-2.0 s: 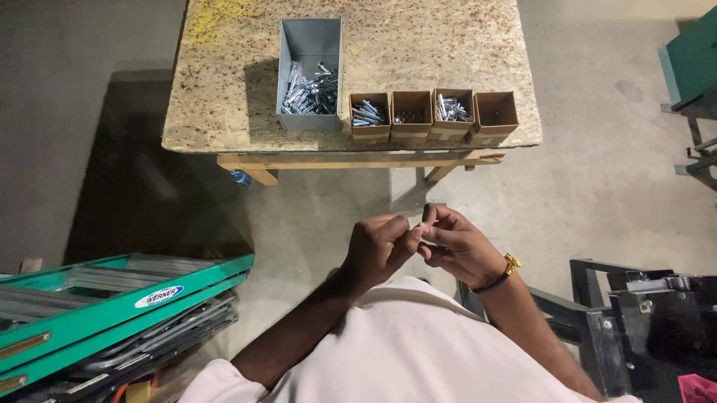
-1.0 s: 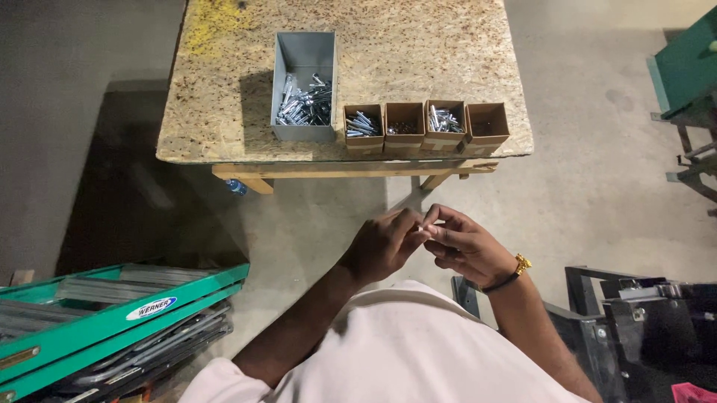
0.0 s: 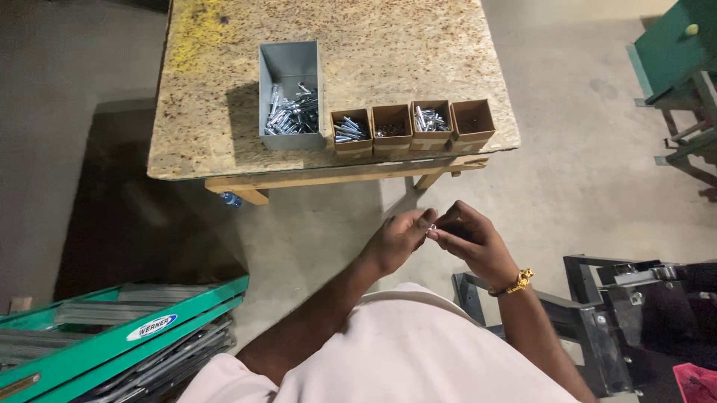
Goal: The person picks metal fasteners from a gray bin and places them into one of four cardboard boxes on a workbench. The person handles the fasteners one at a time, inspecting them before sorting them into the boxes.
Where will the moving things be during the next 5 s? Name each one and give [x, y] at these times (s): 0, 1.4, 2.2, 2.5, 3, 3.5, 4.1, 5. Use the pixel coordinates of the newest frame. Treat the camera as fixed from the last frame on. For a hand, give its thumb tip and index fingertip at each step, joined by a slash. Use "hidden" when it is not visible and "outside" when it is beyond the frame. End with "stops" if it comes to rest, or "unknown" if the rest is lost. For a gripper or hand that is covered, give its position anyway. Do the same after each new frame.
silver anchor bolt: [432, 231] [427, 232] [469, 218] [483, 216] [506, 225] [518, 228] [467, 207] [474, 209]
silver anchor sleeve: hidden [431, 233] [472, 224] [487, 221] [509, 227] [520, 232] [469, 210] [404, 148]
left hand: [433, 205]/[429, 239] [412, 218]/[406, 241] [401, 121]/[379, 106] [475, 223]/[487, 189] [488, 208]/[495, 186] [483, 125]/[474, 101] [458, 202]/[457, 189] [396, 147]/[393, 147]
right hand: [433, 231]/[434, 227] [413, 240]/[418, 225] [465, 218]/[462, 215] [481, 211]/[476, 212] [502, 212]/[493, 211] [523, 224]/[512, 214] [464, 193]/[460, 201] [489, 214]/[480, 217]

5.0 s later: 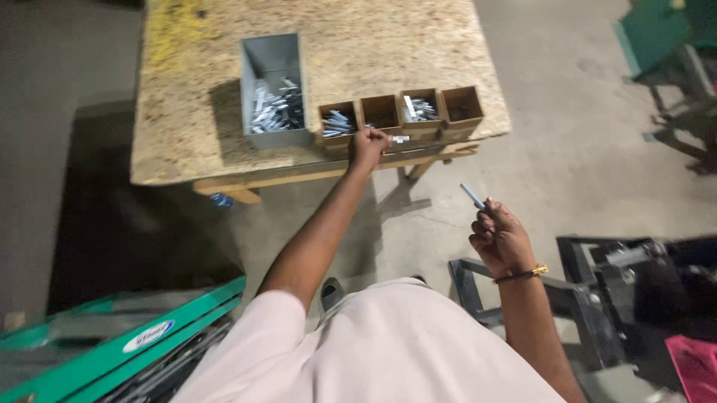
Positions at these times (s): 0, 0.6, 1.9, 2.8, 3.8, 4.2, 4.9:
silver anchor bolt: [474, 198] [451, 198] hidden hidden hidden hidden hidden
silver anchor bolt: hidden hidden hidden hidden [336, 221] [365, 231] [371, 240]
silver anchor sleeve: hidden hidden hidden hidden [339, 223] [368, 236] hidden
left hand: [391, 139]/[388, 139] [439, 198]/[446, 189] [296, 122]/[298, 122] [304, 124]/[288, 136] [337, 231]/[332, 212] [356, 226]/[365, 216] [379, 247]/[366, 233]
right hand: [489, 202]/[481, 206] [469, 198]/[469, 205] [424, 209]/[413, 210] [400, 219]/[391, 218] [348, 221]/[345, 230] [376, 224]/[364, 242] [386, 237]/[385, 263]

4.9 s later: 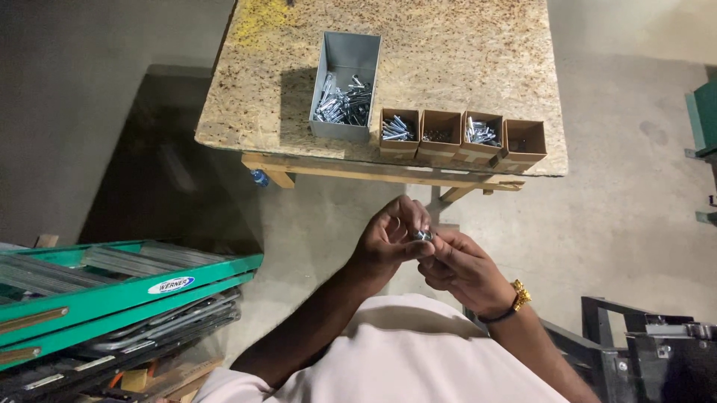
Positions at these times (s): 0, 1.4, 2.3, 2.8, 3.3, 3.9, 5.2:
silver anchor bolt: [422, 236] [426, 251] [437, 259] [430, 255] [434, 249] [485, 249] [487, 220]
left hand: [433, 243]/[421, 228] [430, 262]/[437, 245] [430, 251]/[446, 248] [439, 265]/[436, 251] [446, 256]/[431, 246] [488, 253]/[476, 247] [488, 209]/[459, 226]
right hand: [435, 238]/[428, 263] [436, 249]/[427, 271] [442, 253]/[435, 274] [439, 255]/[438, 274] [443, 248]/[444, 269] [490, 248]/[487, 270] [478, 227]/[472, 220]

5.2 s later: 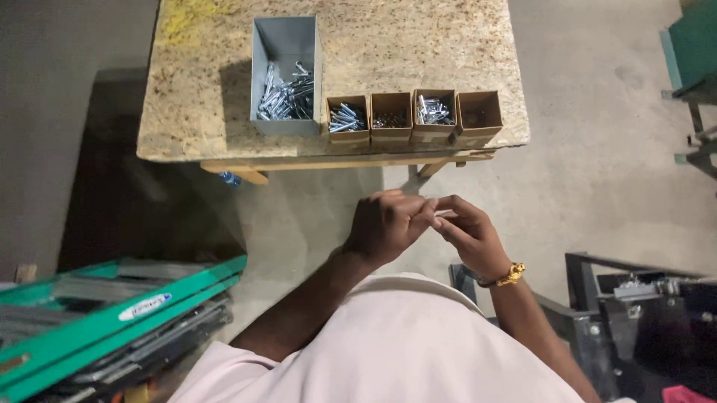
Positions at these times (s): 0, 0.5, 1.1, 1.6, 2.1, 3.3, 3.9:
silver anchor bolt: [440, 214] [428, 208] [414, 200] [431, 204] [430, 217] [392, 224] [401, 213]
left hand: [436, 205]/[410, 226] [399, 201]/[397, 200] [405, 191]/[392, 200] [418, 183]/[413, 205] [412, 196]/[407, 198] [380, 232]/[387, 220] [365, 182]/[361, 181]
right hand: [434, 220]/[428, 213] [405, 210]/[401, 202] [410, 206]/[405, 198] [422, 207]/[422, 191] [414, 219]/[414, 210] [399, 225]/[396, 216] [404, 214]/[403, 204]

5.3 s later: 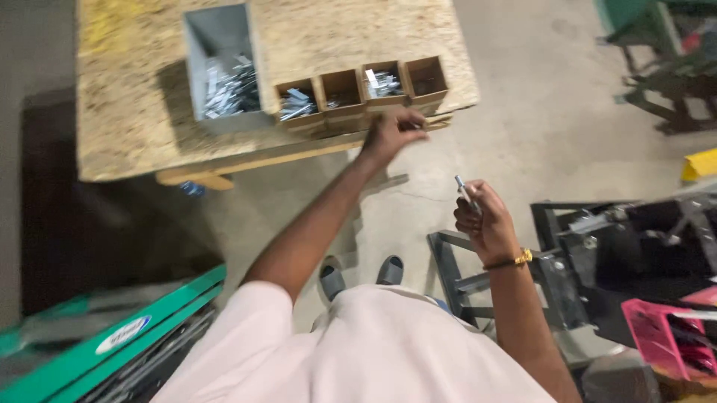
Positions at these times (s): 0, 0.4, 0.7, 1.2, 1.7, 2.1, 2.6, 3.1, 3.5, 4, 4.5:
silver anchor bolt: [465, 193] [494, 193] [446, 168] [357, 156] [347, 146] [343, 143] [332, 152] [325, 159] [325, 162] [334, 167] [345, 169]
silver anchor sleeve: [469, 199] [498, 199] [445, 183] [362, 156] [354, 148] [350, 146] [340, 155] [333, 165] [334, 171] [330, 163] [311, 138]
left hand: [430, 137]/[426, 120] [455, 89]/[435, 66] [446, 172]/[445, 160] [349, 159]/[342, 149] [340, 148]/[319, 127] [328, 139]/[319, 135] [318, 135]/[308, 131] [309, 141]/[298, 143] [316, 150]/[296, 127] [330, 160]/[321, 135] [317, 119]/[304, 106]
right hand: [470, 187]/[463, 190] [501, 195]/[502, 197] [453, 164]/[447, 166] [381, 148]/[374, 151] [376, 150]/[366, 148] [372, 153]/[365, 149] [345, 170]/[349, 150] [339, 183]/[344, 160] [346, 183]/[349, 168] [353, 180]/[352, 164] [352, 177]/[345, 161]

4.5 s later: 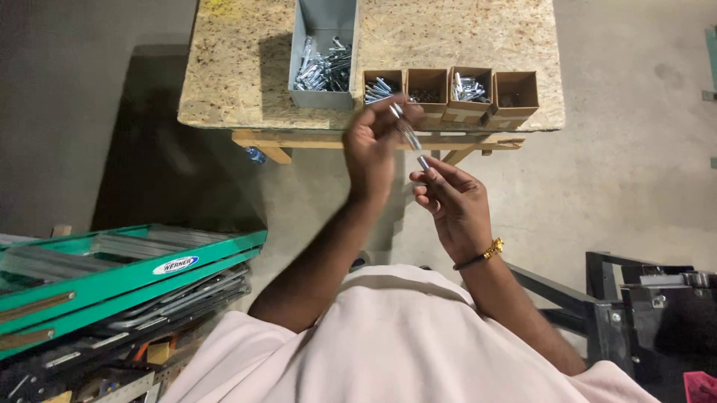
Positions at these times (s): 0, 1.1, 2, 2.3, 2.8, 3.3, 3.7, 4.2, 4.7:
silver anchor bolt: [423, 165] [490, 171] hidden hidden hidden hidden hidden hidden hidden
silver sleeve anchor with nut: hidden hidden hidden hidden hidden hidden [396, 256] [418, 244] [407, 239]
left hand: [416, 110]/[407, 96] [487, 165]/[490, 152] [335, 86]/[335, 83] [332, 83]/[337, 70] [331, 68]/[337, 71] [351, 168]/[371, 163] [392, 263]/[387, 249] [393, 248]/[398, 236] [394, 249]/[392, 241]
right hand: [429, 173]/[426, 157] [488, 164]/[486, 155] [442, 165]/[452, 149] [431, 165]/[439, 154] [446, 191]/[454, 184] [431, 194]/[432, 175] [403, 256]/[400, 252] [418, 251]/[413, 239] [411, 240]/[403, 233]

